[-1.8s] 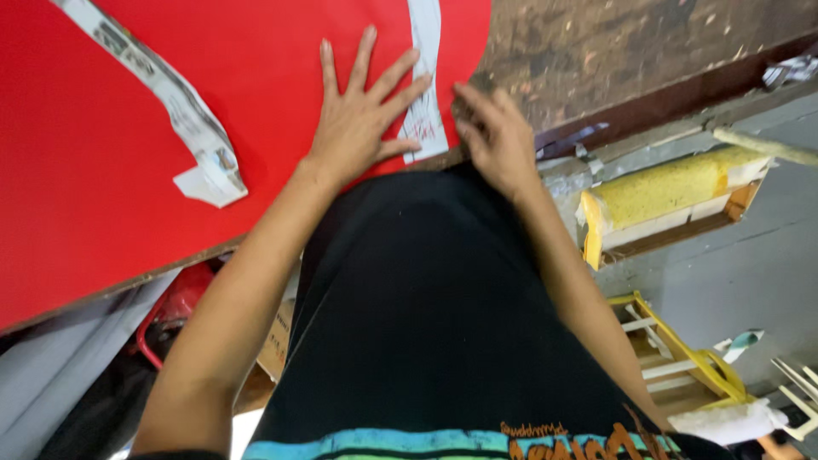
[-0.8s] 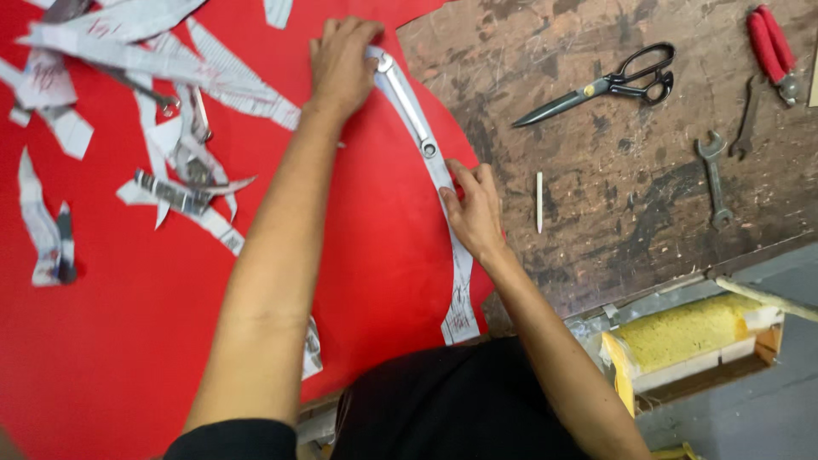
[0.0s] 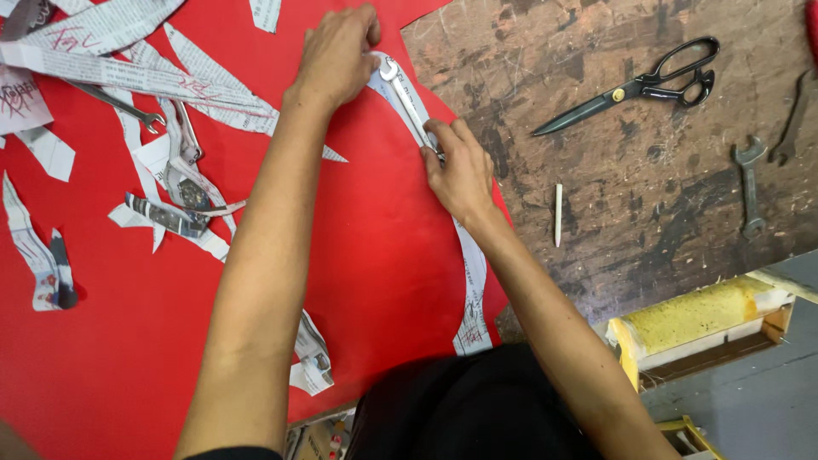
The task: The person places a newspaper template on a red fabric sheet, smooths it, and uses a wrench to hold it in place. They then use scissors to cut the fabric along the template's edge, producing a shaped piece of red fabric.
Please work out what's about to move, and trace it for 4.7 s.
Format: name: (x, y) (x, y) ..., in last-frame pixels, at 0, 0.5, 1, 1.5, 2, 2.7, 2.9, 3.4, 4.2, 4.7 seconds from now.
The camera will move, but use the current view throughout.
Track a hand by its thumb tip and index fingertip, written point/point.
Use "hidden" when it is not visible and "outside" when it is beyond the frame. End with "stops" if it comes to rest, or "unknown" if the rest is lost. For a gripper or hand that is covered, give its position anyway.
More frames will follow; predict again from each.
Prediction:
curved newspaper template with red writing: (459, 222) (457, 219) (459, 215) (470, 248) (471, 265) (465, 232) (468, 243) (466, 236) (429, 167) (431, 157)
large silver combination wrench: (410, 107) (406, 103) (418, 129) hidden hidden hidden hidden hidden (403, 103) (403, 102)
right hand: (425, 150)/(426, 126) (421, 142)/(421, 116) (469, 217)/(473, 192) (486, 336)/(487, 302) (509, 317)/(518, 290) (480, 319)/(482, 292) (493, 301)/(496, 276) (480, 308)/(480, 277) (413, 151)/(426, 124) (414, 138)/(423, 126)

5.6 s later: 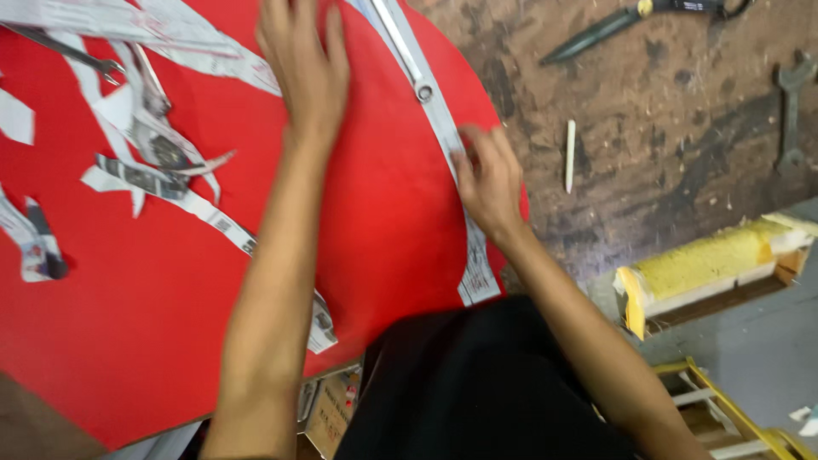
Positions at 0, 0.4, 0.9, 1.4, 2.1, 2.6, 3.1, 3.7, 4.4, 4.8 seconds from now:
curved newspaper template with red writing: (447, 138) (472, 201) (482, 221) (481, 238) stops
dark rusty open-end wrench: outside outside outside outside outside outside (645, 143) (472, 233) (479, 239) (478, 244)
right hand: (455, 151)/(461, 127) (484, 274)/(484, 247) (483, 283)/(482, 258) (495, 271)/(500, 242) (588, 212)/(603, 193) (768, 100)/(799, 94) unknown

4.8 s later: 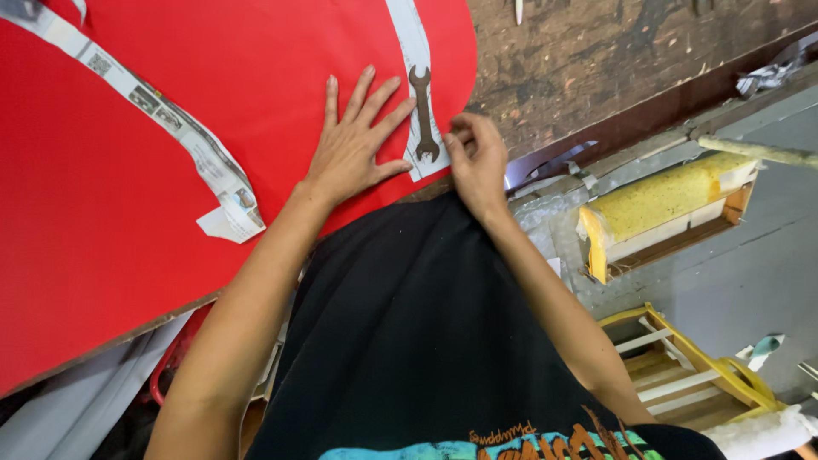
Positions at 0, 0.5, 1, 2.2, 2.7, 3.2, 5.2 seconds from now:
long newspaper strip with printed pictures: (143, 100) (143, 100) (143, 100) (143, 100) (126, 70) outside hidden
small silver combination wrench: hidden hidden hidden hidden outside hidden (297, 26)
left hand: (412, 170)/(415, 96) (416, 170)/(413, 95) (413, 171)/(409, 95) (304, 161)/(277, 126) (205, 119)/(128, 76) outside (314, 43)/(295, 27)
right hand: (446, 134)/(451, 118) (447, 158)/(457, 142) (453, 144)/(460, 129) (467, 131)/(466, 126) (466, 121)/(464, 117) (465, 117)/(463, 113) (339, 48)/(335, 40)

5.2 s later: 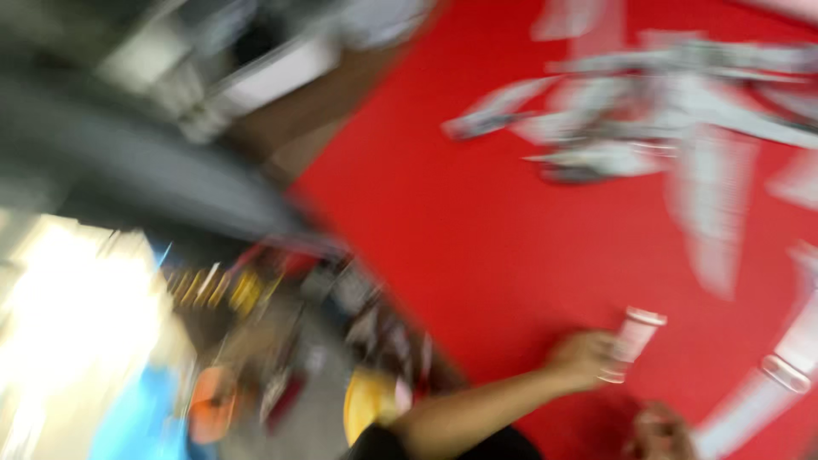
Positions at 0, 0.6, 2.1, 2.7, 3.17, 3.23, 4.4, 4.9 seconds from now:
large silver combination wrench: (799, 351) hidden (789, 327) outside outside stops
small silver combination wrench: (631, 345) hidden outside outside outside outside outside outside
left hand: (631, 366)/(632, 346) (665, 351)/(658, 314) (806, 296)/outside (793, 301)/(801, 270) (791, 305)/(800, 271) (792, 304)/(800, 271) (767, 295)/(756, 282) (703, 413)/(721, 400)
right hand: (637, 386)/(638, 377) (680, 333)/(669, 303) (784, 340)/(808, 345) outside outside (817, 357)/outside (749, 391)/(774, 375) (706, 442)/(737, 427)

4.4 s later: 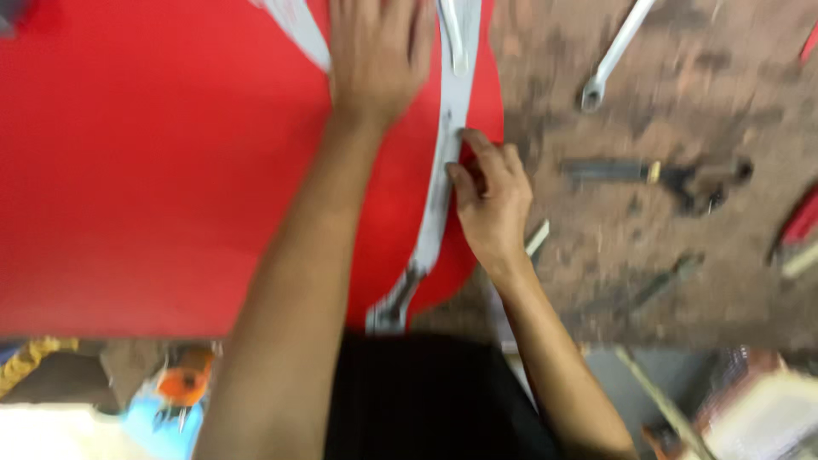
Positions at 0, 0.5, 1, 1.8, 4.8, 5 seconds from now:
large silver combination wrench: (619, 46) (619, 46) outside (448, 142) hidden (421, 203)
left hand: (427, 11)/outside (432, 214)/(439, 190) (432, 223)/(433, 162) (419, 222)/(437, 163) (318, 322)/(314, 310) (328, 338)/(325, 324)
right hand: (454, 166)/(466, 133) (447, 236)/(461, 207) outside/(634, 6) (438, 179)/(456, 171) unknown

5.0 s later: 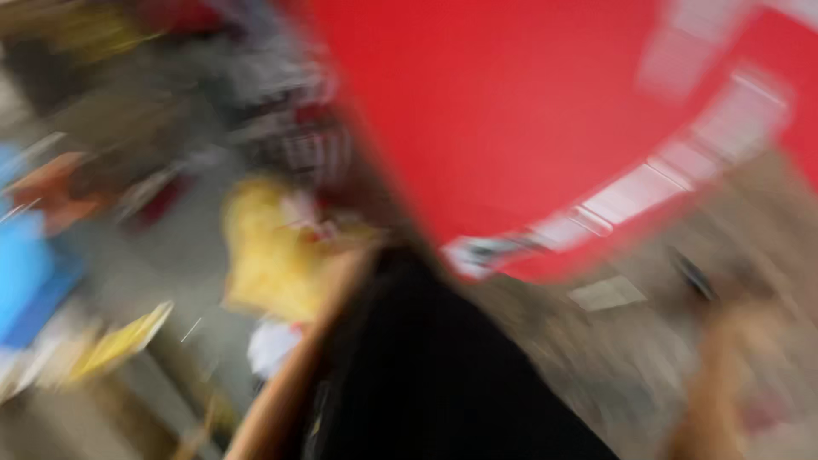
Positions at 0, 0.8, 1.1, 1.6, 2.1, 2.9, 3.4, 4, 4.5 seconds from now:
black-handled tailor scissors: (697, 279) (723, 333) (719, 335) (676, 352) (404, 356) (397, 312) (397, 311) (413, 304) (417, 302)
left hand: (381, 255)/(385, 246) (465, 256)/(511, 247) (463, 253)/(511, 247) (465, 256)/(517, 247) (461, 257)/(514, 249) stops
right hand: (764, 280)/(776, 275) (729, 387)/(766, 363) (724, 388)/(746, 370) (656, 372)/(667, 362) (382, 385)/(402, 362) (369, 343)/(380, 328) (372, 341)/(384, 327) (386, 332)/(399, 319) (391, 325)/(399, 314)

